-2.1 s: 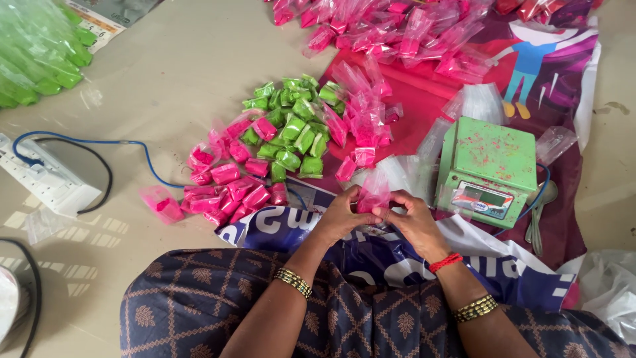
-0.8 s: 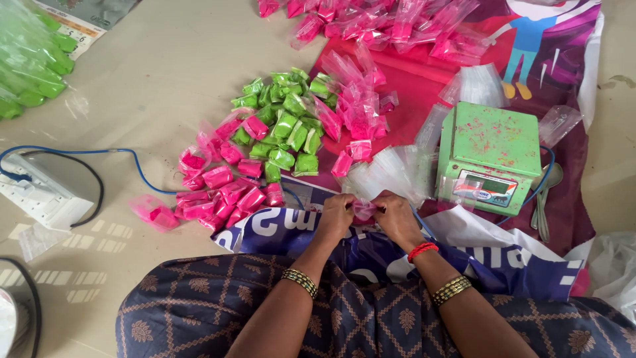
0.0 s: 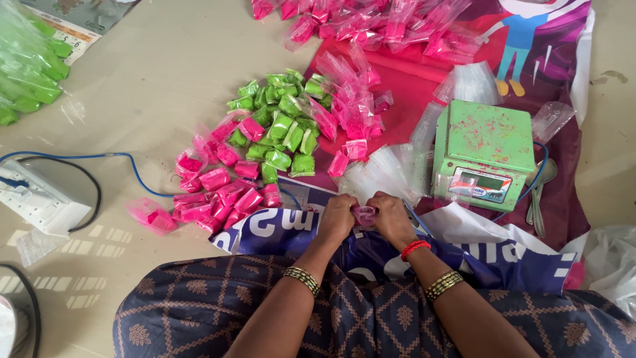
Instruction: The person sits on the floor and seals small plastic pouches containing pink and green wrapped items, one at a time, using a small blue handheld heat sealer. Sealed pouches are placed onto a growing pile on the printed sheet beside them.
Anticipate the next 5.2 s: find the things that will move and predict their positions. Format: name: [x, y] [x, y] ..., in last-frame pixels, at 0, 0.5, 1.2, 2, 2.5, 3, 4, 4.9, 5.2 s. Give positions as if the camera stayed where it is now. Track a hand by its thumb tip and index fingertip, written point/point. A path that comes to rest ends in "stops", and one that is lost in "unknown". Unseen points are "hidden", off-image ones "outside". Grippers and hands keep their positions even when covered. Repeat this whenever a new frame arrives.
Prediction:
left hand: [353, 211]/[357, 207] [353, 215]/[354, 198] [357, 212]/[356, 207] [356, 211]/[354, 203] [355, 207]/[351, 199] [353, 215]/[350, 196] [355, 214]/[354, 209] stops

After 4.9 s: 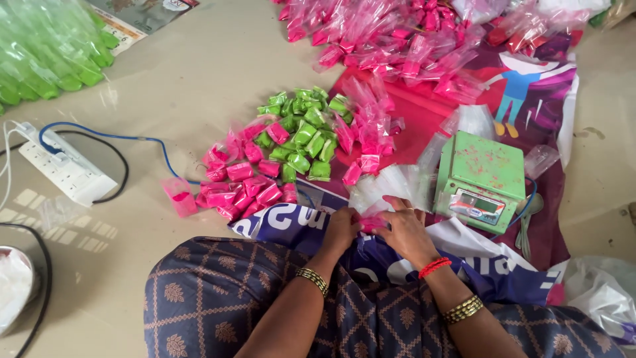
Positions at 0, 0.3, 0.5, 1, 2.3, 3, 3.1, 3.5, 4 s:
left hand: [361, 226]/[357, 219] [365, 223]/[362, 219] [371, 219]/[367, 215] [372, 214]/[370, 210] [374, 211]/[374, 209] [370, 218]/[369, 214] [373, 218]/[368, 215] [364, 215]/[370, 208] [373, 213]/[372, 210]
right hand: [376, 232]/[377, 218] [380, 225]/[375, 220] [382, 222]/[377, 217] [380, 215]/[380, 209] [382, 209]/[383, 204] stops

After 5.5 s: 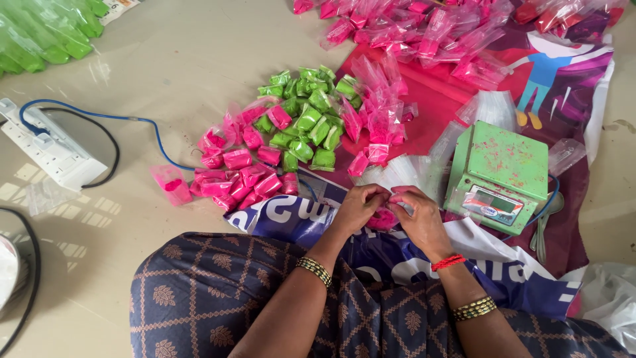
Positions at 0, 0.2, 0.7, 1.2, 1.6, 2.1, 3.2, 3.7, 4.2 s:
clear pouch of pink powder: [383, 216] [383, 216] [382, 215] [386, 217] [380, 218] [379, 221] [397, 225] [403, 233] [405, 235]
left hand: [384, 196]/[389, 196] [383, 198]/[387, 197] [379, 215]/[379, 202] [386, 207]/[385, 205] [380, 208]/[379, 208] [380, 208]/[379, 206] [393, 203]/[396, 201] [395, 209]/[400, 205] [401, 212]/[407, 207]
right hand: [393, 206]/[393, 198] [393, 205]/[393, 197] [389, 201]/[392, 197] [391, 203]/[393, 197] [392, 218]/[399, 212] [390, 213]/[392, 209] [419, 225]/[420, 212] [418, 239]/[416, 229] [418, 229]/[417, 217]

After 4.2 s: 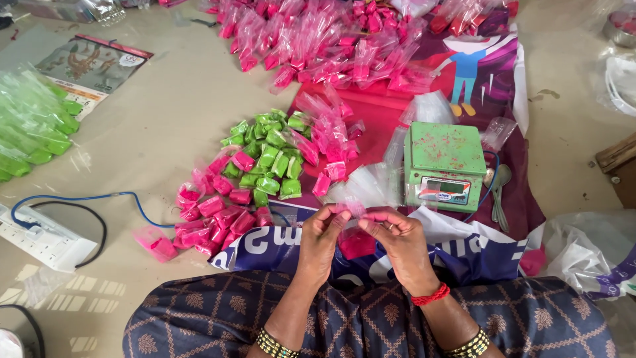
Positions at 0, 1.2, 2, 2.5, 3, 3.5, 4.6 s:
clear pouch of pink powder: [355, 234] [368, 239] [361, 246] [361, 246] [361, 230] [363, 234] [367, 235]
left hand: [346, 214]/[351, 209] [365, 225]/[369, 222] [358, 220]/[363, 220] [355, 219]/[361, 217] [354, 219]/[358, 213] [352, 219]/[359, 213] [348, 219]/[361, 215]
right hand: [366, 226]/[363, 216] [373, 217]/[376, 205] [371, 238]/[366, 234] [374, 231]/[368, 224] [373, 215]/[367, 211] [374, 217]/[368, 213] [380, 216]/[372, 212]

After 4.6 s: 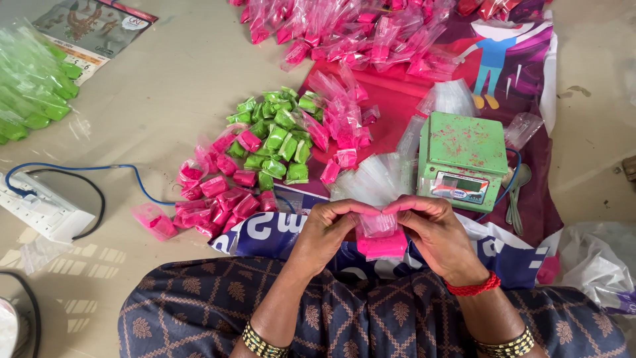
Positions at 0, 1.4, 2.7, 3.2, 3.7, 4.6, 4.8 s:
left hand: [361, 218]/[376, 214] [360, 217]/[373, 215] [373, 218]/[377, 211] [368, 215]/[374, 212] [367, 219]/[376, 212] [373, 223]/[377, 213] [375, 222]/[378, 209]
right hand: [397, 216]/[389, 212] [404, 219]/[387, 215] [390, 218]/[387, 192] [392, 216]/[389, 209] stops

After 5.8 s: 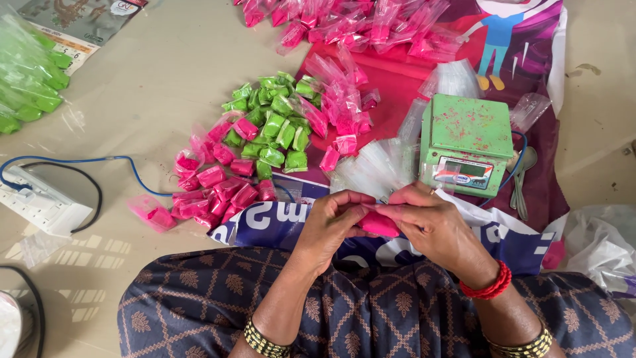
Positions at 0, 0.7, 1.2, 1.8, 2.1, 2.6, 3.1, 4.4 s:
clear pouch of pink powder: [380, 222] [379, 219] [375, 214] [384, 219] [381, 216] [382, 198] [370, 207] [362, 214]
left hand: [366, 207]/[374, 204] [367, 209]/[375, 200] [365, 208]/[370, 200] [376, 217]/[381, 201] [384, 216]/[381, 196] [373, 211]/[372, 203] [362, 206]/[362, 199] [353, 224]/[350, 217]
right hand: [393, 222]/[377, 207] [399, 226]/[382, 207] [401, 224]/[386, 209] [396, 216]/[395, 208] [400, 211]/[399, 204] [398, 205]/[399, 192] [385, 202]/[384, 194] [423, 238]/[400, 239]

